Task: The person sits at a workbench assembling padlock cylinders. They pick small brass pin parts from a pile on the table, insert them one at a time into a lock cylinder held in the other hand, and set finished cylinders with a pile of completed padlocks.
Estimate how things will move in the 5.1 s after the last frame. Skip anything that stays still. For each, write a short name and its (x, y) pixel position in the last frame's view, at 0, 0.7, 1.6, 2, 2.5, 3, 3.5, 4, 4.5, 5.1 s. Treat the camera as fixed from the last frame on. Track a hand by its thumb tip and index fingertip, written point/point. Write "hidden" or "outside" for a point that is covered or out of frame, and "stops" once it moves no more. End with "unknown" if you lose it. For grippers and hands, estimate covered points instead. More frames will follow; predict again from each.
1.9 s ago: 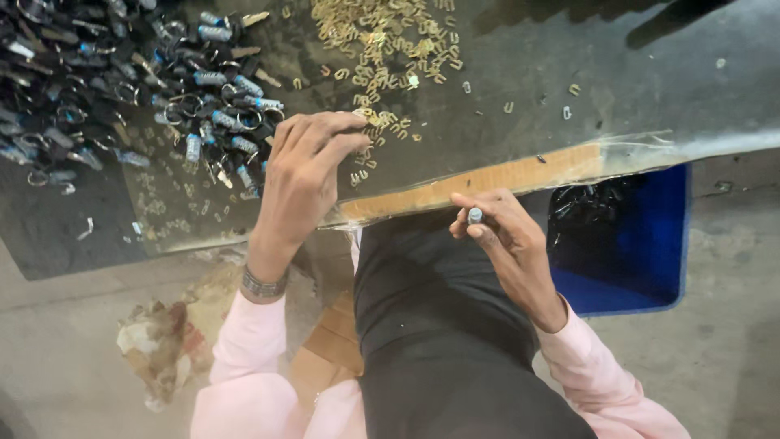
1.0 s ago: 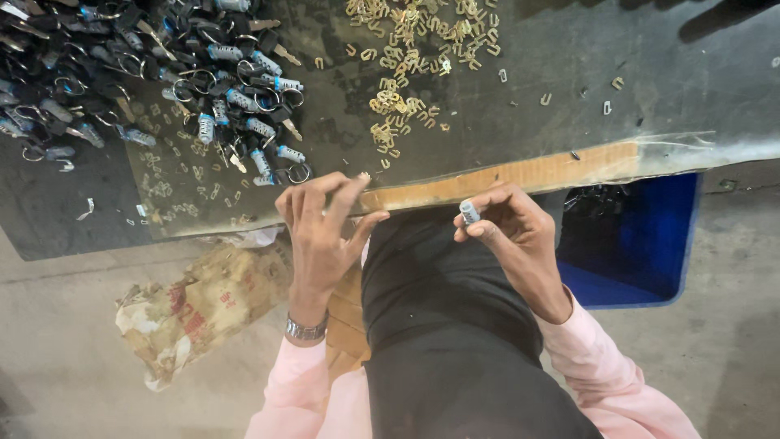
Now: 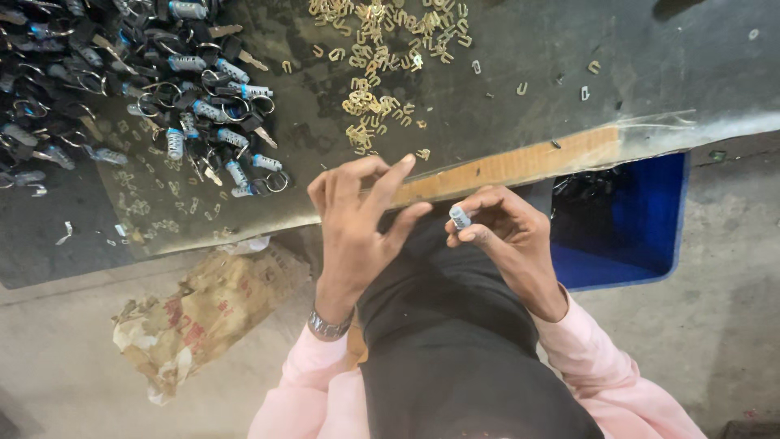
silver lock cylinder with keys: (459, 217) (464, 217) (453, 219) (453, 219) (469, 228) (466, 225) (475, 257) (528, 246) (557, 249) (402, 195)
small brass U-shaped clip: hidden hidden hidden hidden (431, 207) (418, 219) (463, 253) hidden hidden hidden
left hand: (426, 208)/(406, 163) (427, 209)/(412, 176) (420, 209)/(418, 182) (398, 217)/(394, 210) (417, 215)/(424, 197) (406, 216)/(409, 212) (449, 260)/(449, 250) (529, 261)/(539, 259) (555, 257)/(567, 231) (395, 203)/(422, 183)
right hand: (461, 228)/(462, 210) (465, 230)/(466, 212) (457, 230)/(456, 213) (456, 230)/(455, 215) (478, 237)/(464, 224) (469, 244)/(466, 215) (482, 279)/(479, 254) (525, 266)/(538, 248) (541, 264)/(558, 244) outside

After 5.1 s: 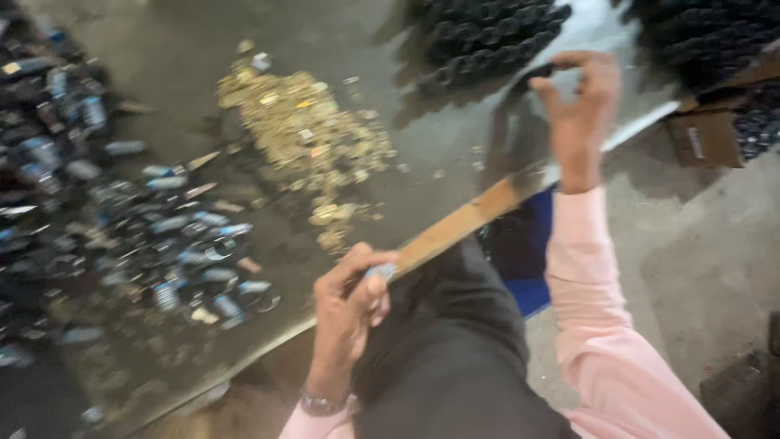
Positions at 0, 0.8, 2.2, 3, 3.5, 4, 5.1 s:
silver lock cylinder with keys: (381, 272) (400, 281) hidden hidden hidden hidden hidden
silver lock cylinder with keys: (253, 288) (253, 288) (268, 266) (479, 259) (458, 259) (453, 264) (448, 274)
black tubular lock housing: (536, 77) (424, 267) hidden hidden hidden hidden hidden
small brass U-shaped clip: (392, 268) (392, 268) (392, 268) (422, 267) (440, 267) (450, 267) hidden
left hand: (380, 279)/(392, 258) (387, 287)/(393, 285) (282, 266)/(261, 258) (390, 288)/(388, 285) (429, 273)/(429, 263) (438, 274)/(438, 264) (448, 278)/(439, 269)
right hand: (535, 81)/(558, 62) (443, 247)/(439, 245) (439, 291)/(439, 279) (484, 262)/(462, 269) (468, 269)/(442, 253) (462, 275)/(463, 264) (488, 238)/(491, 225)

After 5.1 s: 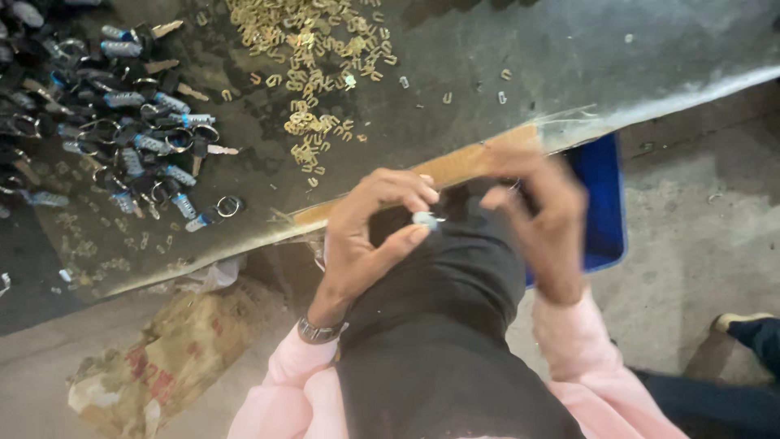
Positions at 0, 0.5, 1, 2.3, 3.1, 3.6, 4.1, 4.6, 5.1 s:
silver lock cylinder with keys: (424, 221) (394, 204) (383, 208) hidden hidden hidden hidden hidden hidden
silver lock cylinder with keys: (197, 223) (197, 223) (197, 223) (197, 223) (274, 224) (429, 220) (428, 217) (435, 222) (437, 222)
black tubular lock housing: hidden hidden outside (482, 243) hidden hidden hidden hidden hidden
left hand: (421, 226)/(413, 213) (398, 209)/(401, 187) (367, 216)/(398, 211) (451, 267)/(462, 237) (297, 234)/(275, 216) (353, 220)/(324, 193) (379, 231)/(374, 221) (403, 219)/(401, 206) (420, 219)/(417, 211)

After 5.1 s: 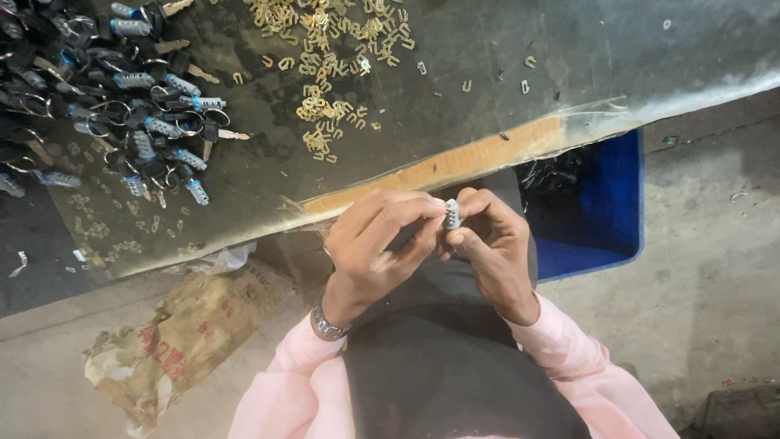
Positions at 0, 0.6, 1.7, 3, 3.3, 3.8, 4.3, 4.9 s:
silver lock cylinder with keys: (451, 215) (452, 215) (393, 196) (441, 215) (452, 219) (456, 235) hidden hidden
black tubular lock housing: hidden hidden hidden (491, 217) (490, 224) (483, 235) (574, 221) hidden
left hand: (434, 212)/(432, 204) (434, 219)/(432, 208) (377, 212)/(407, 181) (425, 222)/(432, 217) (436, 226)/(439, 221) (437, 249)/(438, 241) (309, 209)/(304, 180) (212, 117)/(199, 111)
right hand: (449, 232)/(455, 222) (456, 228)/(457, 223) (507, 11)/outside (513, 210)/(514, 191) (513, 216)/(518, 205) (492, 216)/(496, 218) (588, 196)/(592, 205) (479, 220)/(488, 212)

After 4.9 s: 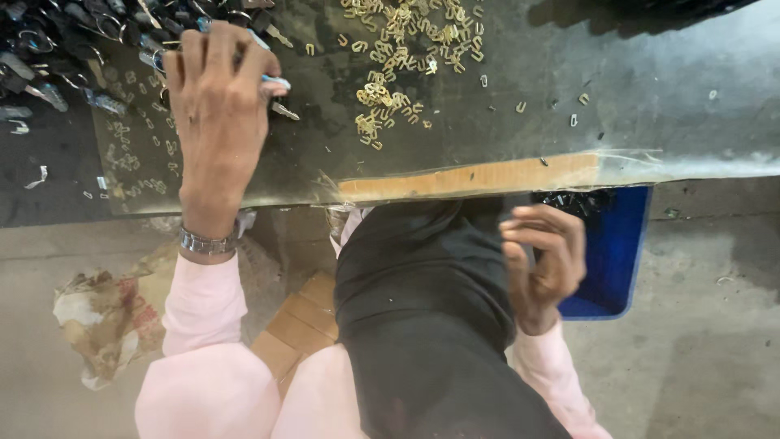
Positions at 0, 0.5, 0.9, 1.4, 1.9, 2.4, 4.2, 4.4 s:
silver lock cylinder with keys: (275, 83) (270, 67) (453, 210) (490, 220) (477, 223) (477, 228) (459, 212) (470, 220)
black tubular lock housing: hidden hidden hidden hidden hidden hidden outside (743, 194)
left hand: (275, 83)/(265, 74) (233, 69)/(239, 63) (398, 195)/(389, 173) (411, 207)/(396, 169) (438, 219)/(437, 208) (465, 224)/(469, 214) (444, 221)/(471, 205) (453, 226)/(471, 227)
right hand: (505, 237)/(514, 232) (446, 232)/(452, 223) (453, 223)/(436, 179) (493, 227)/(465, 215) (475, 239)/(483, 219) (470, 242)/(486, 233) outside (759, 206)/(746, 171)

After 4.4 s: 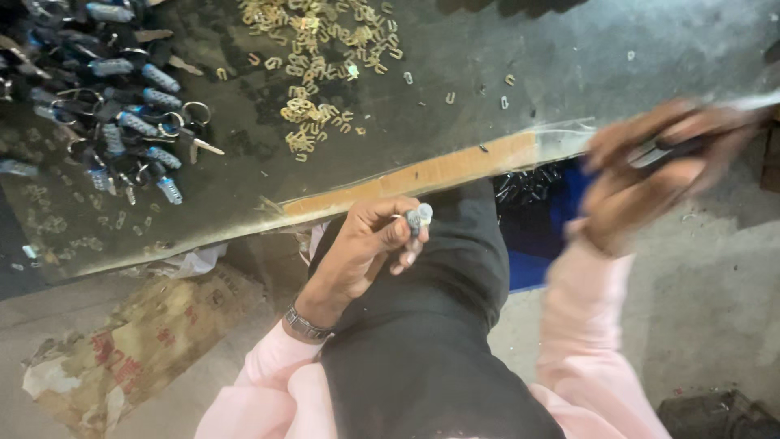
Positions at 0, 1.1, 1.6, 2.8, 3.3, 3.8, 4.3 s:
silver lock cylinder with keys: hidden hidden hidden hidden (490, 259) (474, 236) (412, 273)
black tubular lock housing: (664, 149) (461, 238) hidden hidden hidden hidden hidden
left hand: (402, 226)/(423, 223) (441, 266)/(454, 248) (178, 153)/(154, 124) (215, 209)/(193, 201) (356, 197)/(349, 177) (384, 194)/(357, 137) (387, 220)/(379, 218)
right hand: (678, 160)/(665, 125) (471, 213)/(466, 232) (559, 186)/(577, 180) (404, 285)/(396, 267) (477, 254)/(464, 238) (465, 241)/(464, 226) (412, 294)/(412, 266)

